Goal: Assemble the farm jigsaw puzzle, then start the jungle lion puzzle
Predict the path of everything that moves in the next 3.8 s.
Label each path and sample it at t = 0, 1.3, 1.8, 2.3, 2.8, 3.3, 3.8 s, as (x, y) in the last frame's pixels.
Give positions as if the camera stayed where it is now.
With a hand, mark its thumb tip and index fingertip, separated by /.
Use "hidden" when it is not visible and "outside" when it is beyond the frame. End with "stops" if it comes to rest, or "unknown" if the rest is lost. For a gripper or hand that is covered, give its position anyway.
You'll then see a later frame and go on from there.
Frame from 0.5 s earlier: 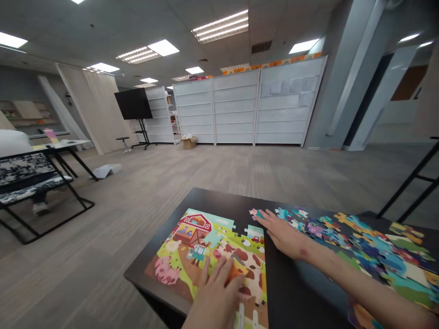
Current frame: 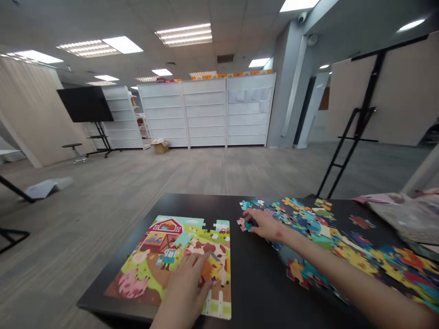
farm jigsaw puzzle: (180, 259) (180, 259) (180, 259) (180, 259) (180, 259) (180, 259) (185, 239)
pale blue sky puzzle piece: hidden (194, 231) (209, 216) (206, 214) (209, 217) stops
dark blue puzzle piece: hidden (226, 265) (226, 265) (226, 265) (226, 265) (226, 265) (238, 258)
orange and yellow lion body piece: (206, 270) (253, 253) (252, 253) (254, 258) (251, 254) (250, 250) hidden
left hand: (207, 282)/(211, 254) (186, 239)/(190, 227) (201, 222)/(209, 216) (196, 226)/(209, 225) (199, 225)/(208, 230) (193, 254)/(197, 233) (191, 252)/(193, 229)
right hand: (253, 229)/(244, 218) (258, 266)/(245, 254) (256, 265)/(244, 252) (261, 273)/(248, 256) (255, 265)/(244, 253) (252, 281)/(236, 256) (255, 284)/(241, 264)

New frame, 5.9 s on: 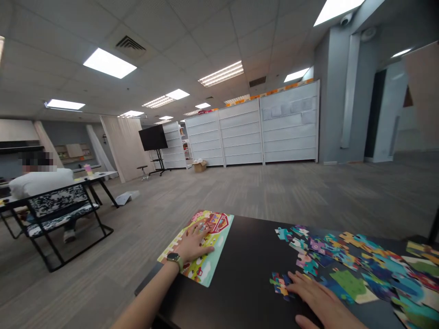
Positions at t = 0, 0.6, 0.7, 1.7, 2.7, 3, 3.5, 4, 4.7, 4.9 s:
dark blue puzzle piece: (281, 284) (274, 304) (277, 307) (260, 288) stops
left hand: (215, 250)/(211, 230) (270, 326)/(271, 290) outside/(286, 310) outside outside outside/(301, 318) outside/(292, 327) outside outside/(301, 324) outside
right hand: (297, 317)/(286, 290) outside/(296, 284) (340, 328)/(305, 290) outside outside outside outside outside outside outside

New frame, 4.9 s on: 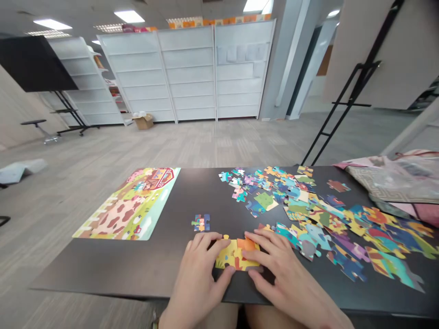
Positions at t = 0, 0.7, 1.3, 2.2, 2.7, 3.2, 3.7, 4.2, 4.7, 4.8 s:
dark blue puzzle piece: (201, 222) (201, 222) (201, 222) (195, 206) (191, 198) stops
orange and yellow lion body piece: (248, 254) (249, 256) (245, 266) (250, 268) (249, 264) (249, 264) (282, 270) (287, 275) (287, 275) (291, 275)
yellow puzzle piece: (227, 253) (228, 255) (221, 236) (225, 243) (221, 241) (222, 242) (221, 237) stops
yellow piece with orange patches: outside outside outside outside outside (288, 284) (189, 242) (190, 241) (183, 238) (183, 238)
red-orange lion mane piece: hidden hidden hidden hidden hidden hidden hidden (381, 219) (374, 207) (376, 199)
left hand: (228, 265)/(233, 245) (226, 264)/(234, 241) (216, 249)/(230, 239) unknown
right hand: (254, 269)/(241, 256) (253, 269)/(243, 249) (254, 283)/(246, 274) (245, 292)/(251, 266) outside (291, 298)/(276, 306) (284, 248)/(280, 237) (377, 219)/(397, 227) (368, 195)/(383, 202) (363, 195)/(370, 192)

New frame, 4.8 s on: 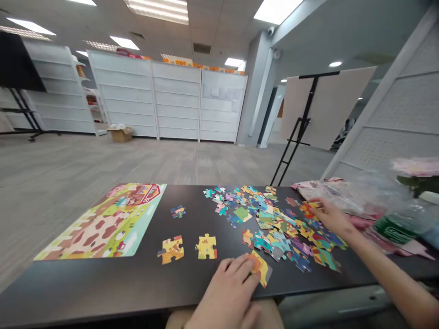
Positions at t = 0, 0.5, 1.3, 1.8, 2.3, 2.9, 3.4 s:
orange and yellow lion body piece: (260, 268) (256, 273) (249, 281) (253, 270) (253, 271) (244, 285) (237, 281)
red-orange lion mane piece: (310, 209) (231, 266) (230, 257) (230, 254) (229, 254) (230, 250) (232, 252)
left hand: (262, 318)/(262, 282) (214, 285)/(225, 279) (219, 268)/(230, 255) (217, 269)/(228, 249) (201, 264)/(215, 240) (214, 274)/(231, 259) (214, 274)/(232, 259)
right hand: (303, 206)/(307, 205) (230, 250)/(225, 247) (259, 301)/(247, 287) (260, 286)/(251, 275) (270, 278)/(256, 264) (248, 312)/(248, 286) (250, 297)/(238, 283)

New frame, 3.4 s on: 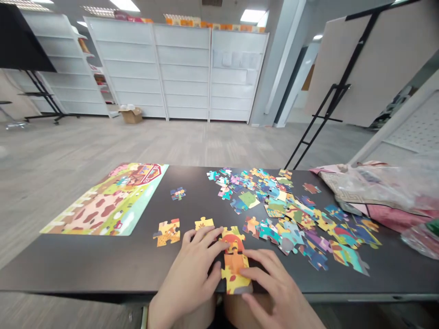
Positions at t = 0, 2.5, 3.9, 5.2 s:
red-orange lion mane piece: (233, 240) (234, 245) (216, 219) (215, 218)
left hand: (212, 262)/(232, 248) (222, 253)/(238, 251) (206, 210)/(212, 215) (201, 208)/(209, 213)
right hand: (251, 290)/(238, 275) (248, 295)/(241, 274) (301, 223)/(296, 210) (270, 178)/(273, 179)

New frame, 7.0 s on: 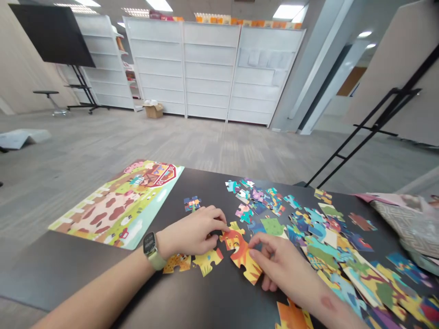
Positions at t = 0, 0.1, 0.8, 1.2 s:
orange and yellow lion body piece: (294, 317) (294, 317) outside outside
red-orange lion mane piece: (233, 237) (233, 237) (239, 265) (245, 282)
orange and yellow striped lion piece: (248, 262) (248, 262) (242, 304) outside
left hand: (214, 237)/(231, 237) (215, 237)/(230, 237) (239, 287)/(240, 261) (241, 312)/(245, 278)
right hand: (246, 253)/(248, 252) (247, 254)/(250, 255) outside outside

